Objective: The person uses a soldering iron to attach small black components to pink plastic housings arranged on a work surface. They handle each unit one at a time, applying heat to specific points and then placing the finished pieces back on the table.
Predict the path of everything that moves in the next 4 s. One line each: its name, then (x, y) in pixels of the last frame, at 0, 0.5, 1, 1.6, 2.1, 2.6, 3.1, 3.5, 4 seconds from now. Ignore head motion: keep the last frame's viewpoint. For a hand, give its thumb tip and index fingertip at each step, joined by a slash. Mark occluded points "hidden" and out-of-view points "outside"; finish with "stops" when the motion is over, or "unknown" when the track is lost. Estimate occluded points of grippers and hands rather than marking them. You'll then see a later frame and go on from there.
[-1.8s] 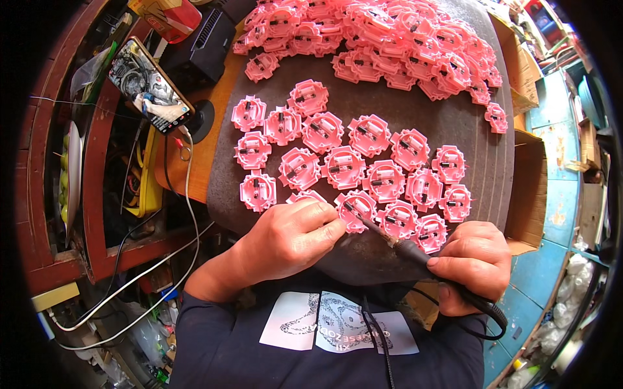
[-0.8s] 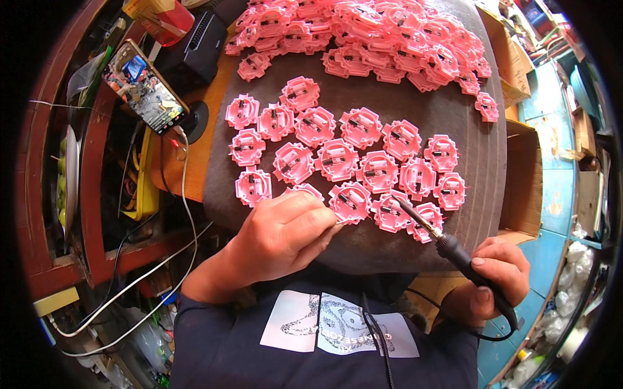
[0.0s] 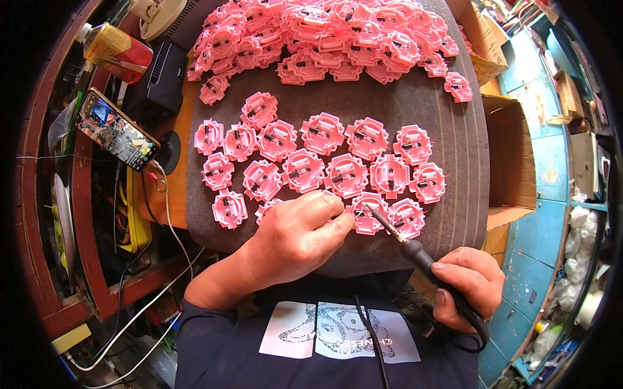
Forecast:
thin solder wire: (358, 213) (361, 211) (356, 213) (351, 218) (368, 216) (370, 213) (371, 211) (367, 220) (366, 219)
left hand: (336, 229)/(349, 219) (339, 227)/(350, 217) (337, 227)/(348, 216) (333, 228)/(346, 217) (344, 231)/(357, 222) (345, 229)/(359, 219) (349, 227)/(360, 218) (343, 235)/(358, 225) (343, 236)/(358, 226)

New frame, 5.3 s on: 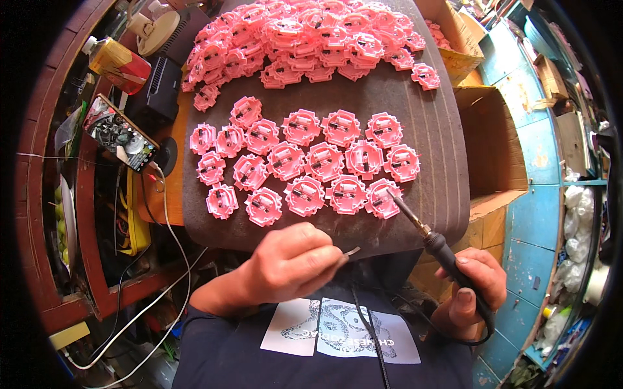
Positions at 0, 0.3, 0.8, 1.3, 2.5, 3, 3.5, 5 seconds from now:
black soldering iron: (447, 259) (416, 282) (377, 316) (357, 295) (425, 149) (389, 156) (376, 154) (365, 150)
thin solder wire: (351, 252) (387, 307) (358, 340) (323, 318) (240, 143) (294, 132) (297, 133) (289, 131)
left hand: (338, 258)/(342, 253) (365, 308)/(375, 306) (347, 338)/(350, 344) (310, 318)/(311, 315) (225, 154)/(225, 147) (276, 150)/(280, 136) (278, 153)/(282, 141) (272, 147)/(274, 137)
right hand: (455, 302)/(457, 261) (420, 329)/(424, 278) (357, 335)/(370, 328) (340, 310)/(344, 309) (438, 174)/(435, 145) (398, 174)/(397, 149) (384, 177)/(386, 147) (375, 174)/(373, 143)

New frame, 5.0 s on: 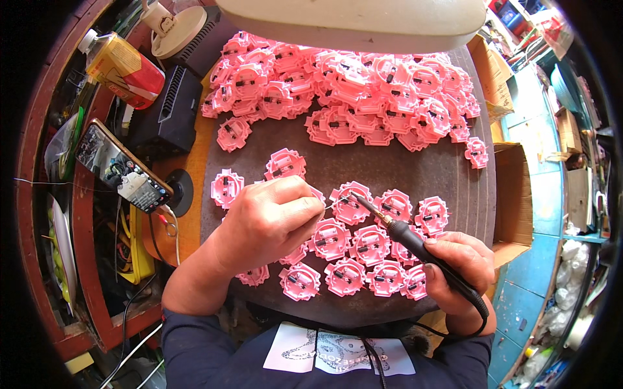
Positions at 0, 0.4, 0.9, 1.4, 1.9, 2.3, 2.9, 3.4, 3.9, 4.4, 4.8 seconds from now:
black soldering iron: (416, 244) (415, 245) (415, 245) (415, 244) (426, 254) (420, 256) (417, 256) (427, 250) (458, 248) (446, 251) (445, 251)
thin solder wire: (335, 202) (336, 201) (337, 201) (338, 200) (342, 210) (341, 212) (340, 212) (297, 205) (388, 195) (376, 208) (377, 207)
left hand: (312, 216)/(319, 209) (315, 215)/(320, 208) (315, 214)/(323, 206) (317, 214)/(323, 204) (319, 226)/(327, 216) (319, 228)/(328, 220) (318, 226)/(328, 216) (285, 212)/(289, 203) (337, 220)/(357, 206) (344, 225)/(359, 215) (346, 223)/(361, 214)
right hand: (419, 266)/(427, 243) (419, 267)/(426, 244) (418, 268)/(427, 244) (418, 270)/(428, 244) (428, 275)/(438, 253) (425, 278)/(433, 256) (423, 277)/(429, 256) (433, 274)/(442, 250) (459, 267)/(472, 249) (448, 272)/(459, 252) (451, 273)/(458, 254)

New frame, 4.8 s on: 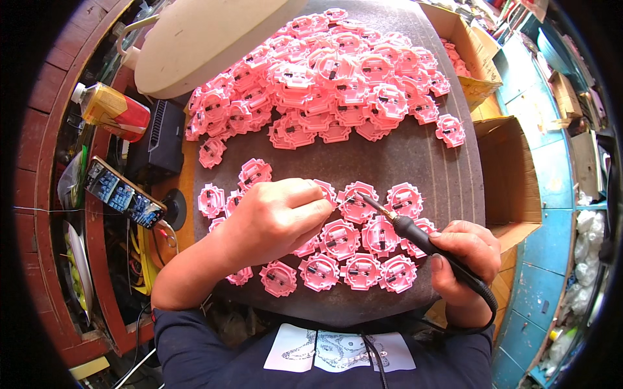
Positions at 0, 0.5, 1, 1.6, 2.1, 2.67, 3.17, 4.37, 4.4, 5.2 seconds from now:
black soldering iron: (420, 238) (420, 239) (419, 239) (420, 239) (416, 238) (432, 241) (428, 244) (426, 249) stops
right hand: (429, 262)/(434, 241) (427, 259)/(434, 236) (427, 259)/(434, 239) (428, 258)/(435, 236) (424, 260)/(430, 236) (439, 261)/(447, 240) (434, 263)/(442, 244) (432, 267)/(440, 247) (432, 267)/(440, 248) (429, 269)/(436, 250)

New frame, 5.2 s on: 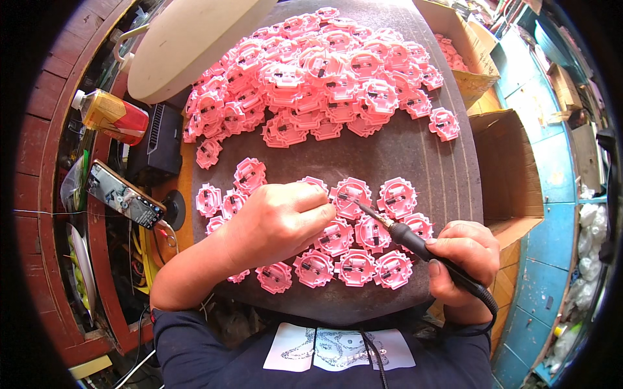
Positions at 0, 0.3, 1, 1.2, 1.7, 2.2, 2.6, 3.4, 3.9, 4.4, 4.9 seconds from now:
black soldering iron: (418, 244) (418, 244) (460, 241) (449, 241) (446, 241) (447, 242) (447, 242) (447, 241) (446, 241) (456, 240) (453, 239)
thin solder wire: (343, 206) (343, 206) (378, 200) (381, 200) (378, 198) (380, 198) (381, 197) (381, 197) (379, 198) (392, 192) (392, 192)
left hand: (318, 223)/(326, 214) (319, 222)/(326, 213) (351, 216)/(362, 207) (355, 216)/(364, 206) (352, 215)/(363, 205) (352, 215)/(365, 204) (355, 213)/(365, 204) (357, 210)/(366, 203) (354, 209)/(364, 202) (367, 208)/(380, 200) (366, 207)/(377, 198)
right hand: (424, 265)/(430, 245) (425, 264)/(431, 244) (455, 258)/(467, 240) (448, 255)/(458, 241) (446, 253)/(455, 239) (446, 255)/(455, 239) (446, 254)/(455, 238) (446, 255)/(454, 239) (446, 255)/(454, 239) (457, 252)/(464, 238) (455, 251)/(462, 236)

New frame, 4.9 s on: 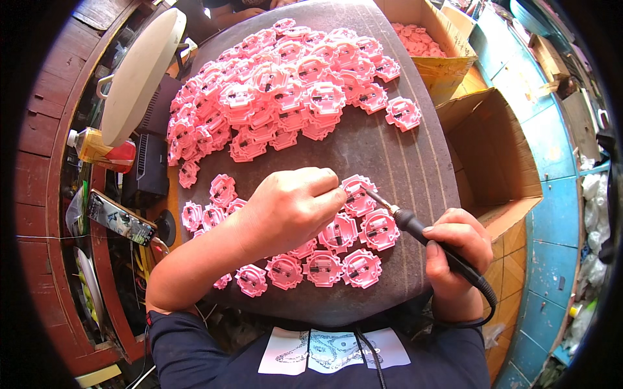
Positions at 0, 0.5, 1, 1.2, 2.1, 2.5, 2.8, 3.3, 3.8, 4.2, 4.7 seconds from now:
black soldering iron: (421, 232) (424, 234) (425, 240) (424, 240) (424, 241) (431, 242) (422, 281) (402, 274) stops
thin solder wire: (352, 191) (351, 197) (354, 199) (354, 200) (348, 199) (330, 210) (325, 232) (332, 230) (333, 229) (333, 228) (325, 227)
left hand: (329, 208)/(337, 198) (330, 212)/(336, 203) (331, 215)/(339, 206) (332, 216)/(339, 206) (325, 215)/(333, 206) (312, 229)/(317, 219) (303, 246)/(310, 237) (310, 245)/(316, 237) (312, 243)/(317, 237) (312, 244)/(319, 235) (305, 240)/(310, 234)
right hand: (425, 245)/(428, 228) (429, 246)/(433, 230) (430, 249)/(434, 236) (428, 249)/(433, 237) (429, 250)/(434, 237) (436, 253)/(442, 240) (424, 293)/(431, 281) (404, 288)/(409, 272) (401, 287)/(407, 272) (400, 286)/(406, 271) (406, 285)/(410, 270)

